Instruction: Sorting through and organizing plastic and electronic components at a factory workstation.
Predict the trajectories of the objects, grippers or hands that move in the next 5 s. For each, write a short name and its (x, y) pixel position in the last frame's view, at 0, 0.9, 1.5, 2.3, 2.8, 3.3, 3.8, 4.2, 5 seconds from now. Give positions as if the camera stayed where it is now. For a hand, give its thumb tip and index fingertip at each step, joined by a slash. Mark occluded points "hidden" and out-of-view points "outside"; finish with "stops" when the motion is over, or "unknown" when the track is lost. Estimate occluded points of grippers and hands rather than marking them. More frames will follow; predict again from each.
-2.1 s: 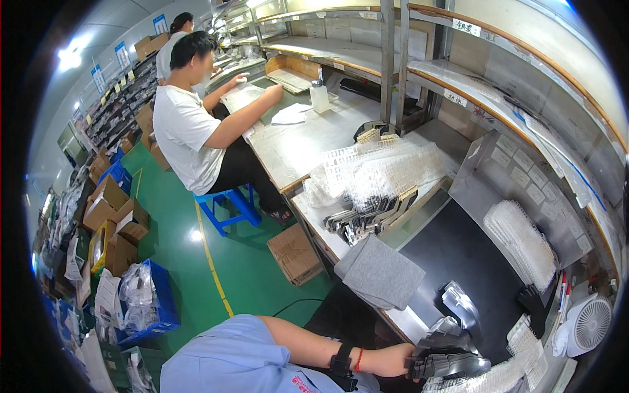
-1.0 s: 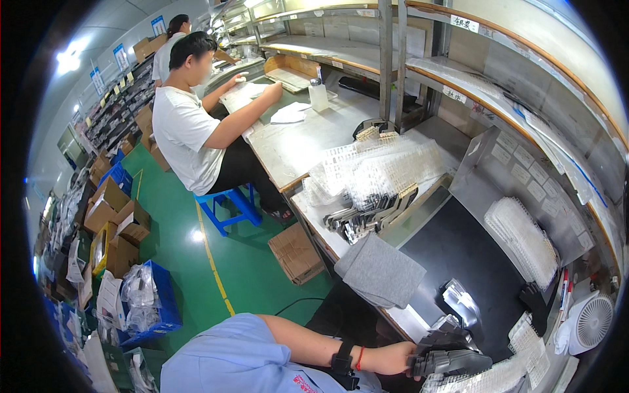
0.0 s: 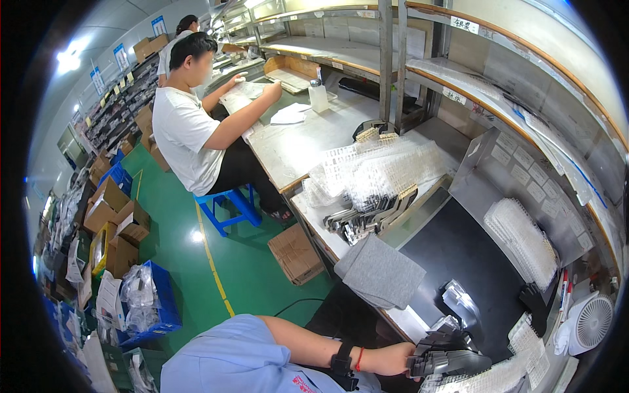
stack of clear keyboard membranes with black tails: (482, 373) (482, 372) (466, 378) stops
left hand: (425, 366)/(422, 372) (426, 364)/(421, 371) (411, 372)/(420, 366) (410, 370)/(424, 366) (414, 368)/(420, 370) (414, 371)/(417, 374) (418, 371)/(411, 378) (414, 373)/(412, 378) (419, 375)/(426, 371)

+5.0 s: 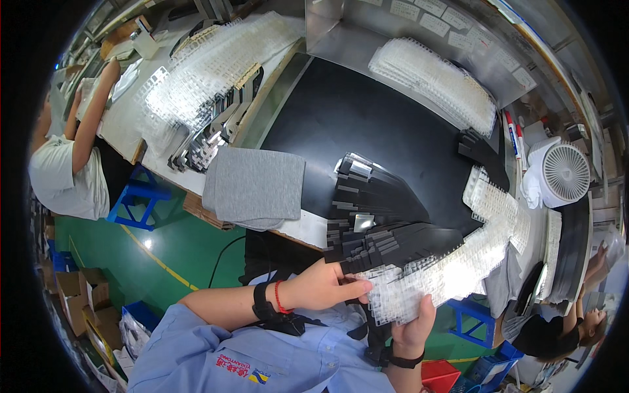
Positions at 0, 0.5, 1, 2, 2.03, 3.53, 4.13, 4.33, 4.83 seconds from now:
stack of clear keyboard membranes with black tails: (437, 270) (437, 272) (437, 273) (440, 285) (440, 285) (437, 271) (442, 282) stops
left hand: (369, 289)/(376, 280) (374, 297)/(372, 287) (373, 295)/(369, 285) (362, 283)/(372, 282) (362, 284)/(372, 282) (364, 282)/(373, 281) (357, 272)/(361, 284) (357, 282)/(362, 282) (356, 277)/(369, 270)
right hand: (431, 296)/(420, 274) (430, 299)/(419, 275) (426, 302)/(421, 276) (450, 312)/(432, 280) (450, 311)/(433, 278) (429, 291)/(423, 272) (455, 310)/(439, 276) (452, 309)/(435, 276) (455, 317)/(437, 282)

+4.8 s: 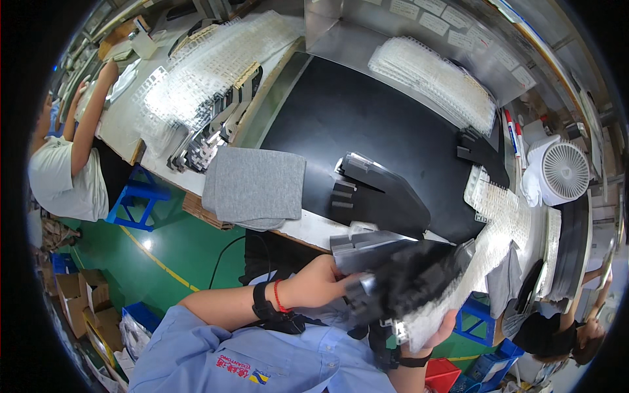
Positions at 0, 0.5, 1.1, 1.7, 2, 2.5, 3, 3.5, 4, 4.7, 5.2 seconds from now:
stack of clear keyboard membranes with black tails: (442, 283) (434, 271) (419, 262) (437, 267) (435, 262) (401, 231) (407, 226) (405, 226) (405, 234) (397, 237) (394, 239)
left hand: (357, 276)/(370, 269) (362, 289)/(375, 271) (384, 302)/(395, 275) (379, 311)/(394, 261) (382, 284)/(394, 244) (352, 225)/(360, 186) (386, 212)/(395, 177) (353, 208)/(368, 177) (358, 199)/(365, 174) (361, 222)/(365, 204) (349, 204)/(358, 197)
right hand: (456, 315)/(437, 280) (428, 291)/(425, 275) (400, 285)/(378, 280) (444, 297)/(461, 268) (469, 309)/(476, 271) (461, 339)/(497, 251) (475, 260)/(487, 244) (461, 266)/(482, 262) (480, 267)/(487, 265) (477, 266)/(480, 260) (434, 290)/(464, 270)

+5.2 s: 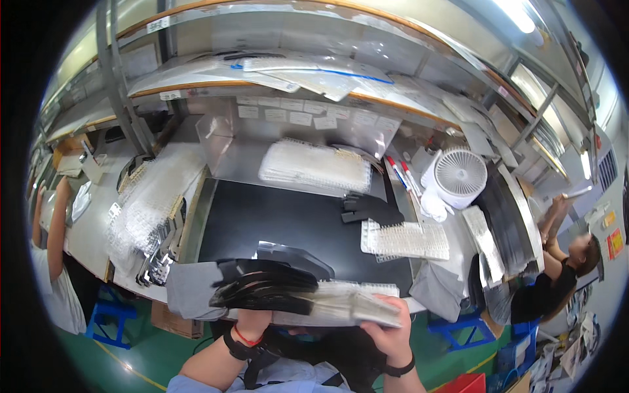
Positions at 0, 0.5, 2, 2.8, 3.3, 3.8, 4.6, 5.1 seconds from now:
stack of clear keyboard membranes with black tails: (313, 300) (417, 257) (396, 243) stops
stack of clear keyboard membranes with black tails: (307, 263) (307, 263) (333, 311) (347, 314) (350, 313) stops
left hand: (267, 285)/(273, 279) (259, 287)/(273, 293) (295, 330)/(317, 345) (302, 335)/(314, 349) (300, 333)/(312, 348) (307, 341)/(314, 347) (315, 351)/(322, 356) (313, 349)/(321, 350)
right hand: (362, 324)/(382, 300) (453, 258)/(463, 248) (328, 386)/(319, 358) (340, 331)/(327, 334) (342, 331)/(333, 322) (344, 329)/(336, 321) (351, 334)/(344, 324) (354, 332)/(341, 327)

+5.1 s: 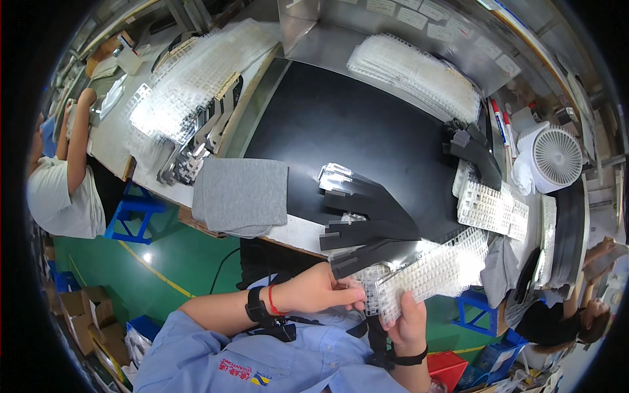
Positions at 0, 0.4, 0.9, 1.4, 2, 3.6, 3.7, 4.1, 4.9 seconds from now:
left hand: (359, 296)/(366, 298) (365, 305)/(368, 305) (365, 296)/(368, 308) (370, 298)/(370, 304) (358, 276)/(366, 290) (356, 281)/(362, 293) (357, 282)/(361, 295) (359, 292)/(361, 293) (356, 281)/(360, 296)
right hand: (411, 290)/(394, 276) (407, 292)/(397, 277) (424, 292)/(389, 292) (420, 297)/(385, 291) (411, 291)/(410, 272) (411, 289)/(406, 272) (408, 288)/(404, 272) (408, 288)/(402, 270) (408, 287)/(401, 267)

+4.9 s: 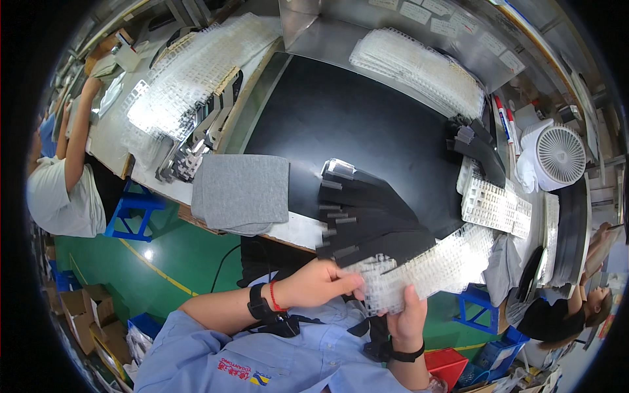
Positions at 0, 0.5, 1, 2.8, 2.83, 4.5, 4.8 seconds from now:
stack of clear keyboard membranes with black tails: (418, 262) (419, 262) (421, 262) (423, 252) (423, 252) (398, 207) (398, 207)
left hand: (358, 280)/(362, 295) (361, 290)/(365, 292) (359, 280)/(364, 288) (340, 256)/(342, 274) (340, 254)/(344, 270) (313, 191)/(319, 180) (279, 168)/(276, 158)
right hand: (411, 286)/(404, 265) (411, 286)/(409, 263) (412, 285)/(410, 264) (373, 305)/(353, 313) (373, 304)/(354, 312) (396, 251)/(411, 241) (396, 251)/(407, 242)

